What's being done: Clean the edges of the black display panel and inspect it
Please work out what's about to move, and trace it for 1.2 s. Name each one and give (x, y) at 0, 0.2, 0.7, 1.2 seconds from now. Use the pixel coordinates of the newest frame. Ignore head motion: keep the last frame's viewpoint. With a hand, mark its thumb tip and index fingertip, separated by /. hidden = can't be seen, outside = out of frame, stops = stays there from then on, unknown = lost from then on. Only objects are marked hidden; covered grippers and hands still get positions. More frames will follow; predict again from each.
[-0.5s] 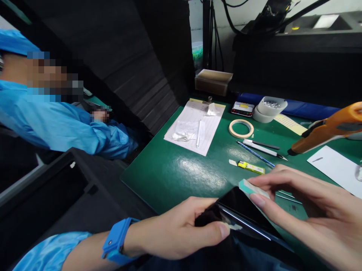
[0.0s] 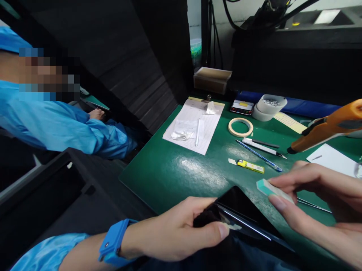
teal and white eraser block: (274, 192) (262, 195) (270, 198) (279, 204)
right hand: (270, 191)/(273, 182) (260, 195)/(262, 187) (268, 200)/(270, 191) (271, 206)/(282, 204)

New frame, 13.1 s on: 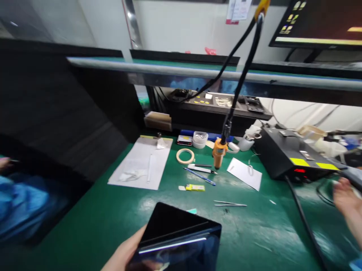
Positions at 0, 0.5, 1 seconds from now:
teal and white eraser block: (192, 211) (192, 211) (195, 182)

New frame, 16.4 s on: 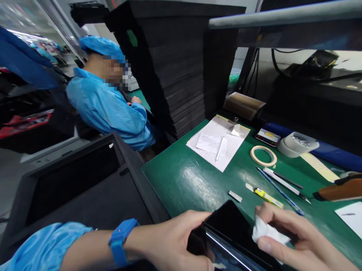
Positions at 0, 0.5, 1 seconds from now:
black display panel: (232, 247) (232, 253) (227, 240)
white wiping cloth: hidden (234, 191) (271, 235)
left hand: outside/(217, 254) outside outside/(218, 256)

